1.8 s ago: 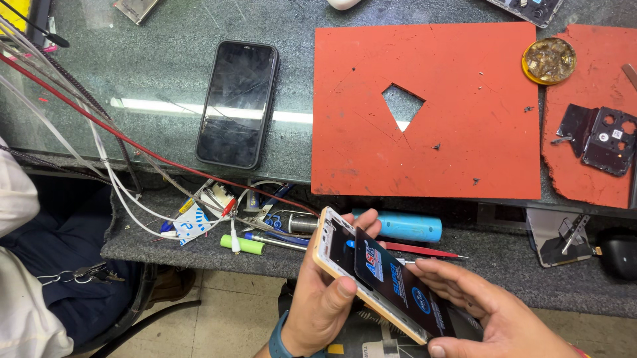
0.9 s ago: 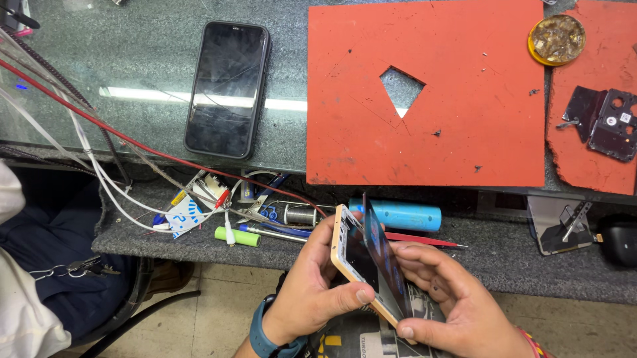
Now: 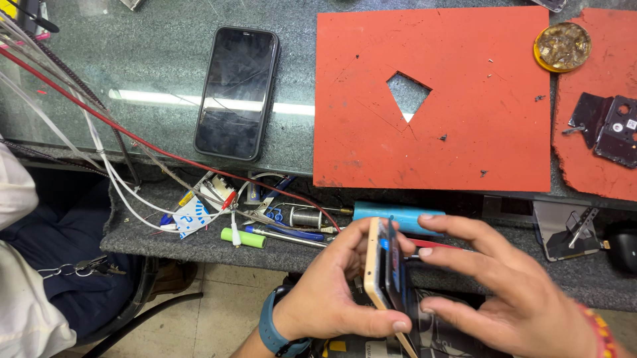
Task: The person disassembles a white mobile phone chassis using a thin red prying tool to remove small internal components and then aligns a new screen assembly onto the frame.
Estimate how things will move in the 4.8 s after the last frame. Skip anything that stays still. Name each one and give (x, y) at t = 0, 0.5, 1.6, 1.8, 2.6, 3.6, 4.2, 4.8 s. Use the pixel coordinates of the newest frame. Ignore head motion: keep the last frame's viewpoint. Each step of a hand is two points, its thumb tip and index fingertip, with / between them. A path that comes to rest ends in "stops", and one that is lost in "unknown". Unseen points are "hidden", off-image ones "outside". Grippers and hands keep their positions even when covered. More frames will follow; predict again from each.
gold-edged phone chassis: (385, 288) (406, 291) (405, 286) (406, 287) (423, 297) (426, 302) (436, 302) (444, 296)
black replacement screen with printed film: (396, 276) (414, 286) (413, 284) (415, 285) (431, 301) (433, 306) (436, 306) (445, 303)
left hand: (400, 330)/(396, 228) (423, 335)/(425, 228) (420, 337)/(430, 234) (420, 343)/(433, 239) (415, 357)/(440, 252) outside/(452, 258) (427, 301)/(429, 286) (428, 317)/(433, 295)
right hand: (433, 316)/(428, 253) (427, 310)/(400, 258) (426, 306)/(403, 257) (430, 314)/(411, 265) (447, 301)/(439, 263) (441, 309)/(434, 245) (451, 286)/(452, 251) (459, 301)/(461, 265)

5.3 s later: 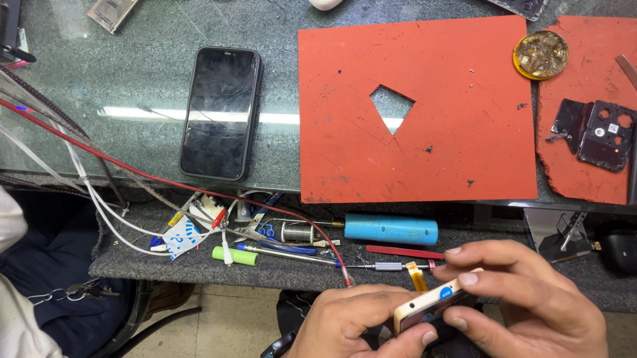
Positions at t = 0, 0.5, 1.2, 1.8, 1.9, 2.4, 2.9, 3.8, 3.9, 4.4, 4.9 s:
gold-edged phone chassis: (438, 306) (436, 315) (409, 299) (414, 304) (413, 303) (405, 299) (399, 294) (385, 309) stops
black replacement screen with printed film: (440, 313) (438, 322) (415, 299) (422, 304) (426, 307) (422, 303) (421, 299) (434, 323) (434, 324) (434, 322) (429, 321)
left hand: (426, 340)/(426, 305) outside/(423, 309) outside/(411, 235) outside/(410, 248) outside/(417, 241) outside/(405, 238) (406, 339)/(400, 232) (375, 270)/(396, 243) (371, 274)/(398, 245) (372, 280)/(396, 248) (371, 286)/(396, 253)
right hand: (456, 313)/(461, 281) (456, 324)/(457, 299) (441, 354)/(430, 264) (424, 355)/(429, 264) (426, 346)/(432, 265) (431, 352)/(434, 267) (425, 353)/(435, 255) (449, 336)/(454, 280) stops

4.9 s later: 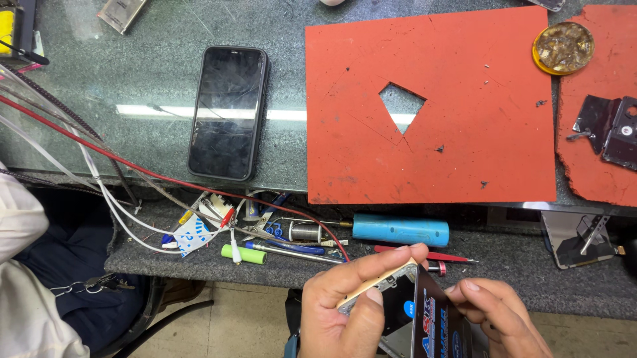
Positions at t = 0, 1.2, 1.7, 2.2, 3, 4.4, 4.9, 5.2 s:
black replacement screen with printed film: (440, 326) (439, 325) (440, 324) (438, 326) (432, 324) (407, 320) stops
left hand: (378, 290)/(405, 257) (379, 289)/(403, 260) (381, 289)/(404, 258) (376, 295)/(401, 258) (382, 291)/(399, 250) (399, 315)/(403, 244) (397, 317)/(401, 243) (399, 315)/(398, 238)
right hand: (460, 340)/(465, 283) (457, 339)/(463, 281) (457, 342)/(464, 281) (455, 342)/(460, 284) (454, 331)/(452, 284) (432, 346)/(418, 306) (430, 346)/(416, 308) (435, 342)/(414, 304)

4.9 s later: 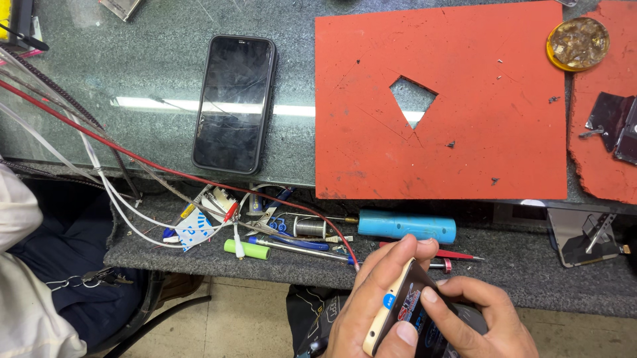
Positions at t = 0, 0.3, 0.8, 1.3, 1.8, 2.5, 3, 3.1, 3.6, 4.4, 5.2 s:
gold-edged phone chassis: (398, 313) (399, 311) (404, 311) (401, 314) (392, 305) (361, 267) (365, 282) (368, 288) (383, 297) (439, 305) (463, 334)
black replacement screen with printed film: (414, 318) (415, 316) (418, 315) (415, 317) (399, 308) (361, 268) (364, 285) (367, 292) (381, 301) (443, 316) (457, 344)
left hand: (409, 318)/(412, 241) (412, 315)/(409, 236) (409, 326)/(411, 239) (413, 323)/(408, 241) (389, 306)/(392, 231) (295, 238)/(299, 173) (294, 273)/(278, 185) (291, 281)/(274, 194) (314, 299)/(277, 223) (379, 330)/(382, 304) (428, 350)/(431, 323)
right hand: (433, 342)/(420, 305) (438, 338)/(419, 301) (439, 336)/(422, 303) (439, 342)/(423, 311) (414, 342)/(413, 290) (449, 297)/(431, 263) (454, 320)/(448, 283) (455, 324)/(452, 296) (474, 314)/(468, 288) (532, 288)/(510, 274) (488, 349)/(471, 315)

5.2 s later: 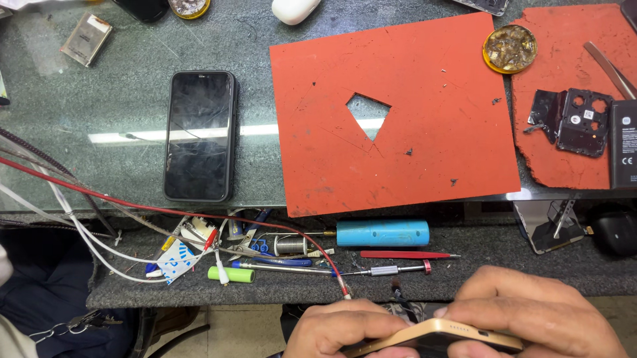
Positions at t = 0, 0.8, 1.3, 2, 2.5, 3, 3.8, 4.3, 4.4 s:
gold-edged phone chassis: (438, 338) (396, 315) (379, 303) (380, 297) (368, 297) (340, 305) (430, 326) (394, 277) (389, 274)
black replacement screen with printed film: (433, 348) (395, 318) (379, 303) hidden hidden hidden hidden hidden hidden
left hand: (407, 357)/(409, 330) (362, 313)/(366, 294) (352, 287)/(355, 269) (383, 323)/(368, 249) (336, 308)/(366, 242) (280, 274)/(311, 234) (377, 262)/(461, 281) (331, 264)/(401, 227) (331, 270)/(399, 225)
right hand: (462, 350)/(444, 318) (441, 317)/(430, 269) (414, 325)/(417, 299) (404, 354)/(398, 331) (436, 335)/(440, 299) (439, 317)/(382, 295) (473, 296)/(439, 279) (425, 300)/(449, 257) (399, 308)/(428, 268)

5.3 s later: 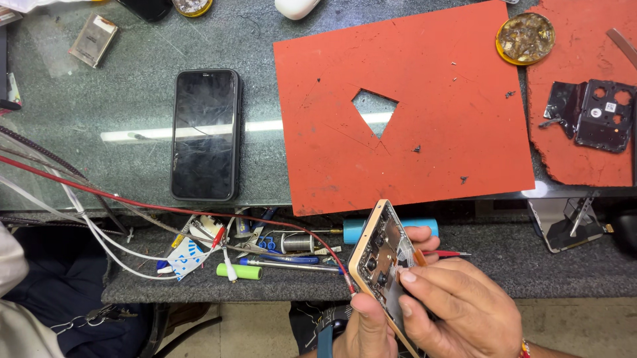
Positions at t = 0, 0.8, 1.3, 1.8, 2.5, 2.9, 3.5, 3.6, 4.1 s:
left hand: (353, 295)/(409, 228) (378, 306)/(416, 250) (381, 309)/(408, 240) (383, 313)/(391, 227) (374, 305)/(410, 248) (380, 309)/(400, 237) (379, 309)/(404, 239) (379, 308)/(405, 241) (379, 307)/(405, 246)
right hand: (406, 297)/(412, 273) (396, 294)/(402, 273) (398, 296)/(411, 266) (399, 293)/(407, 261) (398, 309)/(419, 286) (400, 295)/(406, 274) (395, 297)/(398, 278) stops

